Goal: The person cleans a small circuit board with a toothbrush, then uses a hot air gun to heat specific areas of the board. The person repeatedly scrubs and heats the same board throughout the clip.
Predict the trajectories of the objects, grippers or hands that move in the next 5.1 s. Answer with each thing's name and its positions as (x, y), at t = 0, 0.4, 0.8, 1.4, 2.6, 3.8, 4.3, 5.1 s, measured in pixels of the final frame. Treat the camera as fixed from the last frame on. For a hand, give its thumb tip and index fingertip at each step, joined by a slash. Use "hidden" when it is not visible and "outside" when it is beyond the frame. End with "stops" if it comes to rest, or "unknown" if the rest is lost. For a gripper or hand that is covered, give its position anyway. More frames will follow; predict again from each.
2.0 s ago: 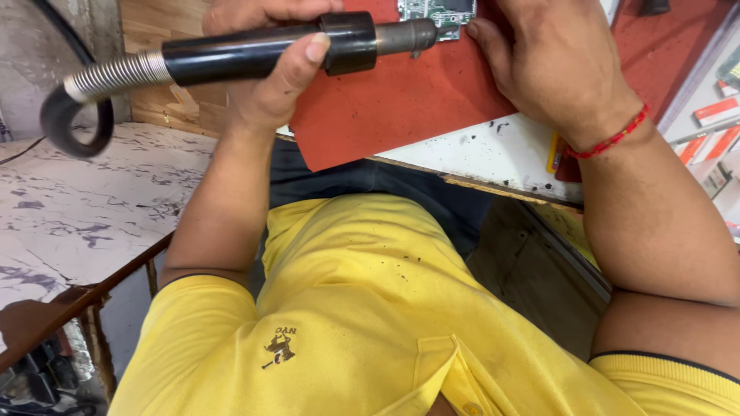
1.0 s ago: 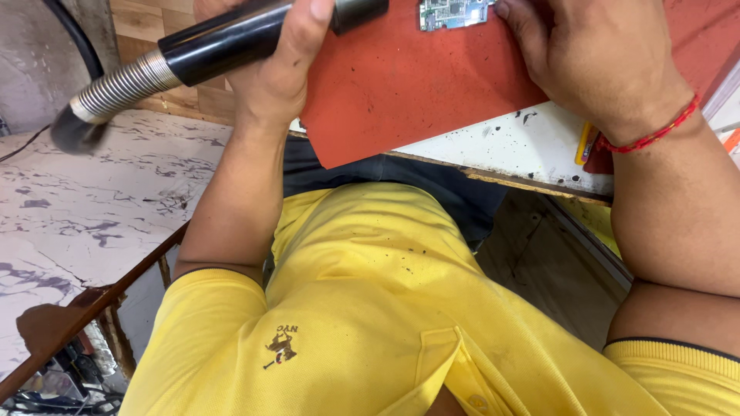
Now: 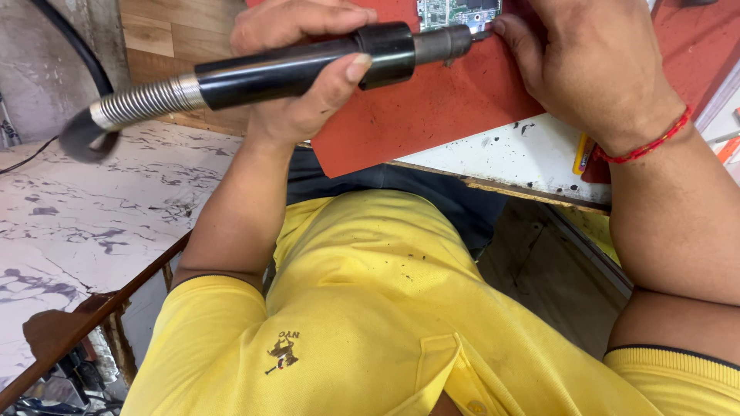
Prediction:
black hot air gun: (295, 69) (277, 52) (288, 58) (301, 69) (294, 50) (307, 72) (316, 67) (293, 45)
small green circuit board: (458, 10) (464, 19) (461, 17) (458, 24) (457, 41) (457, 28) (462, 30) (460, 24)
left hand: (337, 13)/(324, 7) (349, 31)/(331, 12) (355, 47)/(345, 19) (365, 51)/(357, 17) (364, 35)/(364, 19) (365, 45)/(359, 22) (374, 46)/(362, 12) (363, 27)/outside
right hand: (520, 33)/(531, 18) (521, 34)/(530, 19) (520, 35)/(529, 17) (502, 38)/outside (498, 48)/outside (502, 43)/outside (505, 42)/outside (511, 33)/outside

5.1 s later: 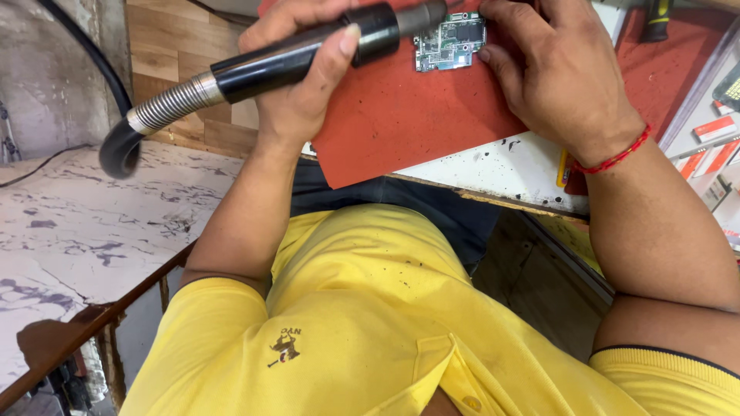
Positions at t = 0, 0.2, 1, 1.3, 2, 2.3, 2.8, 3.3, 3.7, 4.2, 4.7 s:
black hot air gun: (295, 58) (289, 58) (310, 81) (307, 69) (313, 86) (301, 69) (296, 64) (308, 71) (300, 49) (313, 57) (302, 58)
small green circuit board: (450, 43) (455, 28) (448, 35) (450, 41) (441, 49) (445, 57) (444, 56) (448, 51) (448, 48) (446, 54) (445, 54)
left hand: (360, 43)/(350, 15) (350, 47)/(342, 23) (366, 61)/(356, 27) (365, 57)/(355, 27) (368, 70)/(361, 45) (362, 60)/(359, 40) (361, 53)/(356, 33) (364, 53)/(358, 30) (360, 45)/(355, 25) (363, 46)/(364, 34) (357, 42)/(356, 31)
right hand: (496, 52)/(492, 15) (500, 44)/(497, 8) (495, 53)/(485, 16) (494, 53)/(487, 16) (478, 63)/(478, 18) (479, 67)/(479, 24) (479, 67)/(479, 20) (483, 63)/(480, 18) (483, 60)/(485, 13) (481, 65)/(475, 18) (480, 64)/(476, 20)

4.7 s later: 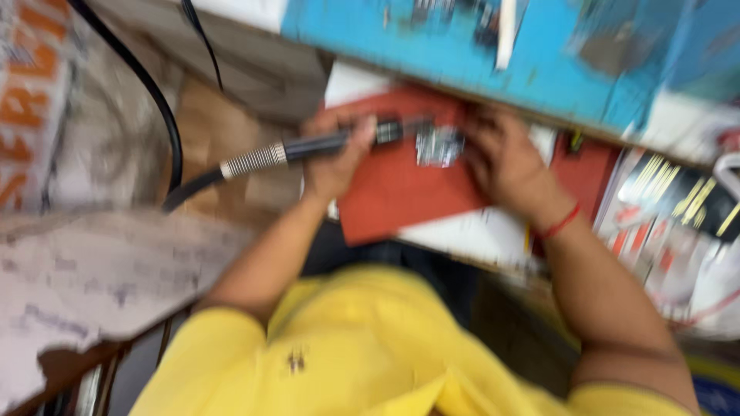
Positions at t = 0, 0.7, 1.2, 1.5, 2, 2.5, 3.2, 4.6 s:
black hot air gun: (335, 142) (319, 140) (325, 151) (322, 145) (320, 140) (334, 158) (336, 158) (327, 153)
small green circuit board: (439, 147) (430, 135) (426, 132) (428, 135) (429, 133) (430, 131) (430, 129) (444, 127)
left hand: (377, 135)/(376, 127) (358, 126)/(357, 119) (363, 132)/(360, 122) (367, 137)/(365, 124) (368, 135)/(362, 121) (374, 141)/(368, 123) (378, 140)/(372, 121) (365, 136)/(360, 125)

